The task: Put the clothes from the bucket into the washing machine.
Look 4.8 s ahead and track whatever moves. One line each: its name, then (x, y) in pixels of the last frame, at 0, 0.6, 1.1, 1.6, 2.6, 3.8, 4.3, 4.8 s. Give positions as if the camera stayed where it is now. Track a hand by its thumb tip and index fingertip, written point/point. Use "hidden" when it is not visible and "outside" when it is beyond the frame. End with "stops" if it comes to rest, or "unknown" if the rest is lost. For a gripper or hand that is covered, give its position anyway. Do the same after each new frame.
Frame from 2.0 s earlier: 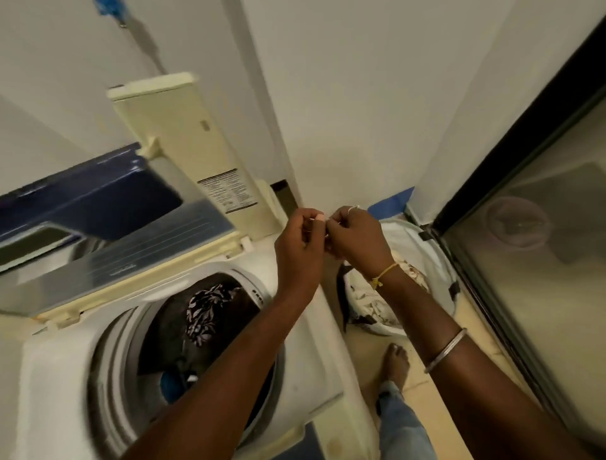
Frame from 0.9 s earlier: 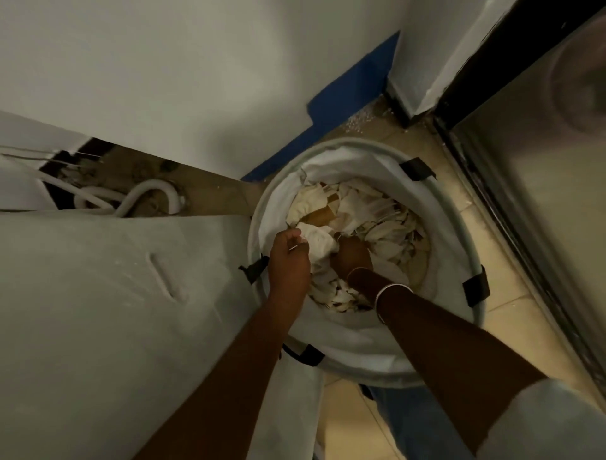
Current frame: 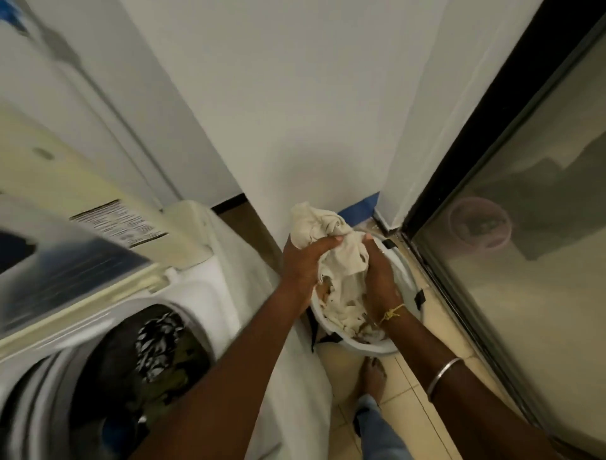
small white cloth: (333, 254) (134, 342) (144, 357) stops
cream sheet with brown stripes: (352, 321) (352, 321) (352, 321) (352, 321) (353, 305) (343, 260) (163, 330) (204, 337)
left hand: (336, 241)/(321, 225) (82, 389)/(56, 386) (163, 316)/(168, 306) (352, 238)/(357, 236) (339, 289)/(335, 286) (271, 282)/(261, 307) outside/(32, 374) (60, 430)/(82, 422)
right hand: (357, 238)/(343, 241) (114, 350)/(127, 345) (176, 298)/(167, 302) (360, 234)/(350, 243) (339, 304)/(345, 297) (363, 336)/(374, 329) (64, 349)/(73, 320) (129, 420)/(149, 383)

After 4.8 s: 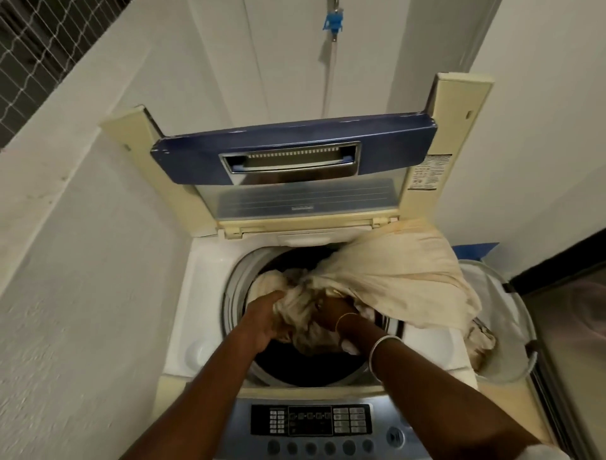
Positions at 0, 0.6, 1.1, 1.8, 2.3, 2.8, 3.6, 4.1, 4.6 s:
cream sheet with brown stripes: (365, 285) (394, 289) (394, 289) (420, 269) (421, 244) (337, 289) (366, 309) (387, 275) (433, 260)
left hand: (288, 293)/(291, 298) (382, 243)/(390, 236) (495, 267)/(483, 237) (484, 291)/(492, 219) (398, 249)/(382, 221) (282, 346)/(279, 301) (381, 253)/(389, 241) (472, 269)/(461, 235) (467, 272)/(439, 214)
right hand: (311, 314)/(319, 299) (409, 232)/(407, 240) (479, 249)/(466, 276) (494, 239)/(477, 235) (388, 248)/(387, 231) (301, 307)/(310, 291) (383, 256)/(383, 263) (445, 247)/(433, 268) (468, 239)/(472, 232)

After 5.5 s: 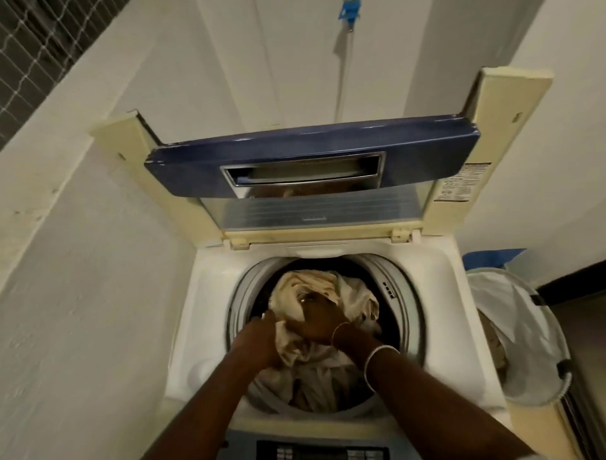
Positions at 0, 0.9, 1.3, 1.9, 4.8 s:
cream sheet with brown stripes: (317, 327) (316, 336) (339, 319) stops
large tan cloth: (492, 346) (492, 346) (492, 346) (492, 346) (519, 294)
left hand: (285, 363)/(273, 314) (305, 345)/(282, 301) (338, 288)/(340, 280) (561, 234)/(560, 230) (461, 241)/(466, 241)
right hand: (286, 323)/(296, 304) (327, 362)/(339, 316) (339, 300)/(343, 300) (567, 250)/(551, 256) unknown

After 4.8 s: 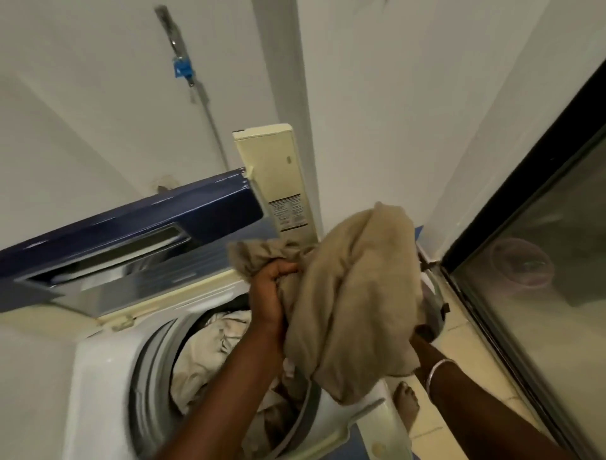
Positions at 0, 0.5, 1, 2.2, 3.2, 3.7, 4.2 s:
large tan cloth: (350, 299) (309, 313) (283, 321) (303, 298) (260, 275) (290, 322) (290, 323)

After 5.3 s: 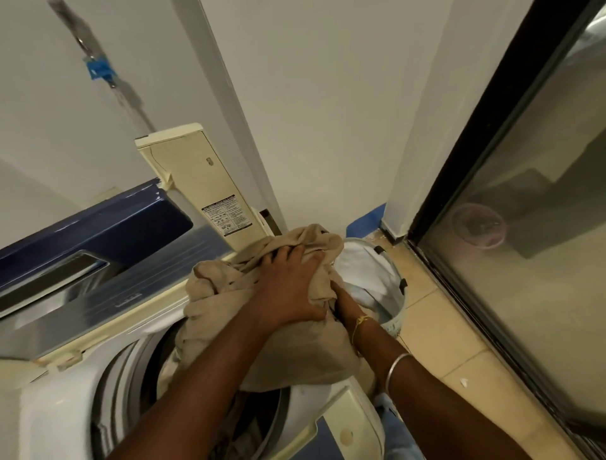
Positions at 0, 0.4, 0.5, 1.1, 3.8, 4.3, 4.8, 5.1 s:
large tan cloth: (275, 318) (267, 322) (238, 330) (196, 355) (192, 378) (192, 377) (163, 387) (152, 437)
left hand: (329, 308)/(321, 249) (275, 308)/(268, 286) (238, 328)/(232, 300) (181, 426)/(172, 397) (206, 412)/(192, 365) (206, 424)/(205, 396) (183, 395)/(183, 389) (165, 418)/(170, 401)
right hand: (333, 276)/(325, 284) (321, 270)/(309, 266) (283, 277)/(282, 265) (165, 389)/(174, 356) (240, 388)/(236, 354) unknown

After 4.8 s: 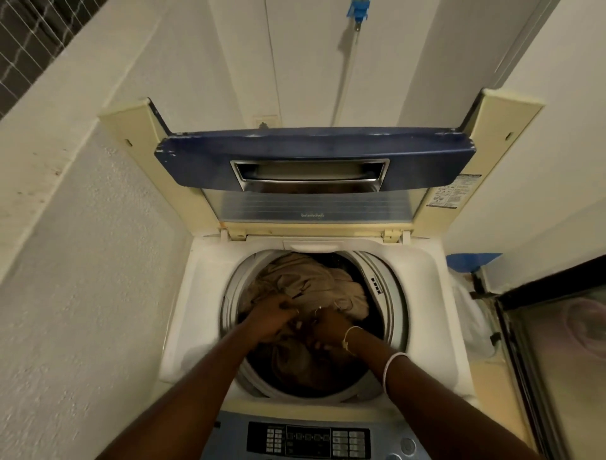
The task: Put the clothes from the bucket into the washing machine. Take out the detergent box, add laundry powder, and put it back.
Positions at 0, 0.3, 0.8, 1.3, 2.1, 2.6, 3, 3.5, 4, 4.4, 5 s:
large tan cloth: (305, 299) (305, 335) stops
white detergent drawer: (311, 246) (311, 246) (311, 246) (311, 246) (311, 246) (311, 246) (311, 246) (312, 247) (314, 256) (313, 261) (302, 285)
left hand: (297, 314)/(296, 309) (293, 322)/(291, 312) (303, 350)/(295, 316) (431, 344)/(423, 314) (396, 321)/(396, 295) (302, 269)/(300, 262) (292, 255)/(300, 252) (291, 241)/(302, 253) (287, 262)/(286, 259) (287, 266)/(291, 263) (271, 305)/(271, 285)
right hand: (304, 324)/(308, 325) (321, 309)/(330, 308) (343, 355)/(349, 327) (447, 343)/(461, 320) (414, 319)/(421, 300) (330, 256)/(326, 267) (334, 249)/(327, 248) (329, 254)/(325, 251) (335, 267)/(339, 255) (338, 269)/(340, 260) (334, 294)/(331, 277)

